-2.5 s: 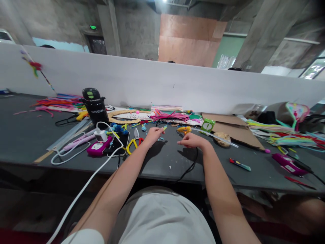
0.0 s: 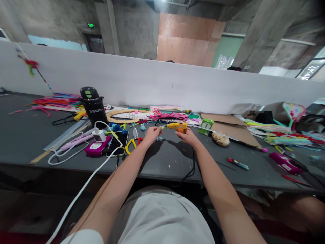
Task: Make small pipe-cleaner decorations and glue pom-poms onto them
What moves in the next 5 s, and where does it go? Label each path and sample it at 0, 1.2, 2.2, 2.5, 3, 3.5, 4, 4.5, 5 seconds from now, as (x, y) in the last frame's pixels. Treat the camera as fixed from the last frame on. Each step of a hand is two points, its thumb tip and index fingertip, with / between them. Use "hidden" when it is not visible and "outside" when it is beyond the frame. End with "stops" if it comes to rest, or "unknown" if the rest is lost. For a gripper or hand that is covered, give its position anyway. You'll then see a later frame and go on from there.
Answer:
light green pipe-cleaner decoration: (162, 127) (156, 122) (155, 122) (157, 122) (161, 124) (163, 126) (165, 125) stops
small light blue pipe-cleaner piece: hidden (154, 137) (154, 137) (154, 135) (162, 131) (163, 127) (165, 126) stops
left hand: (162, 127)/(161, 134) (157, 122)/(157, 128) (157, 122)/(157, 128) (157, 122)/(157, 128) (161, 125)/(159, 131) (163, 126)/(161, 133) stops
right hand: (176, 133)/(177, 135) (178, 134)/(183, 135) (158, 137)/(157, 137) (156, 138)/(156, 139) (162, 133)/(161, 131) (163, 129)/(164, 132) (164, 128)/(164, 131) (165, 129)/(165, 130) (170, 126)/(169, 127)

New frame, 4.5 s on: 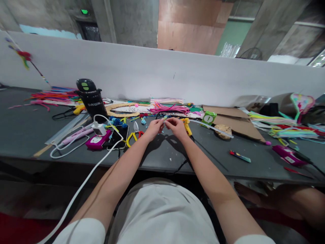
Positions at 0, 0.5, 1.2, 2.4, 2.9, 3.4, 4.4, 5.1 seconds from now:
light green pipe-cleaner decoration: (165, 119) (166, 119) (167, 120) (167, 120) (167, 120) (167, 120) (156, 114) (160, 118)
left hand: (166, 118)/(162, 125) (167, 119)/(162, 126) (168, 121)/(163, 127) (168, 121)/(163, 127) (168, 122)/(164, 127) (168, 122)/(165, 125) (158, 116)/(159, 120) (159, 118)/(159, 123)
right hand: (165, 122)/(166, 123) (170, 119)/(170, 120) (171, 119)/(171, 120) (172, 119)/(171, 120) (171, 120)/(171, 121) (172, 120)/(172, 121) (166, 130)/(167, 131) (183, 128)/(191, 131)

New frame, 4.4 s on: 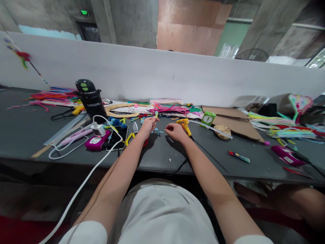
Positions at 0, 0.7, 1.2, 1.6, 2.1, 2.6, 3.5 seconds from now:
yellow hot glue gun: (184, 123) (184, 123) (181, 118) (177, 120) (178, 120) (178, 120) (181, 121)
light green pipe-cleaner decoration: (156, 115) (160, 118) (159, 119) (161, 120) (161, 120) (162, 120) (161, 117)
right hand: (166, 130)/(166, 131) (182, 128)/(190, 131) (175, 122)/(176, 126) (172, 126)/(175, 130) (174, 127)/(177, 130) (175, 127)/(177, 129) (176, 125)/(178, 126)

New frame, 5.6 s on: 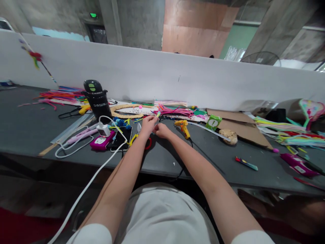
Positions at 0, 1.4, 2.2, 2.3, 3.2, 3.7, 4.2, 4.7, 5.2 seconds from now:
light green pipe-cleaner decoration: (158, 115) (168, 121) (169, 121) (169, 121) (171, 123) (171, 124) stops
small light blue pipe-cleaner piece: (155, 131) (169, 126) (170, 124) (170, 124) (172, 121) (173, 122) (173, 123) hidden hidden
left hand: (159, 116)/(159, 119) (169, 123)/(167, 127) (171, 123)/(167, 129) (171, 123)/(167, 129) (172, 125)/(170, 129) (173, 126)/(171, 130) stops
right hand: (154, 132)/(154, 133) (168, 127)/(169, 129) (170, 125)/(169, 129) (170, 125)/(169, 128) (175, 121)/(175, 123) (175, 123)/(175, 125) (175, 122)/(176, 124) (177, 122)/(178, 121) (175, 125)/(175, 123)

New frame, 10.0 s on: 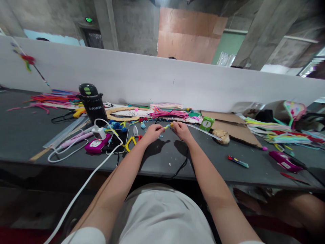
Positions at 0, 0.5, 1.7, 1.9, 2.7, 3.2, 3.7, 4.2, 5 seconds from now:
yellow hot glue gun: (173, 125) (173, 125) (178, 126) (178, 121) (176, 122) (176, 122) (176, 122) (178, 121) (180, 126)
light green pipe-cleaner decoration: (167, 127) (163, 123) (162, 122) (161, 122) (159, 123) (159, 122) (159, 122) (160, 122) (156, 116)
left hand: (164, 129)/(164, 133) (162, 126)/(161, 128) (160, 124)/(161, 128) (160, 124)/(160, 128) (158, 124)/(158, 128) (158, 124)/(158, 128) (158, 124)/(159, 128) (158, 124)/(159, 127) (156, 119)/(158, 122)
right hand: (173, 122)/(176, 130) (171, 132)/(180, 138) (176, 132)/(179, 132) (175, 126)/(176, 128) (172, 126)/(174, 128) (172, 127)/(175, 129) (172, 127)/(175, 129) (174, 126)/(176, 128) (182, 133)/(189, 134)

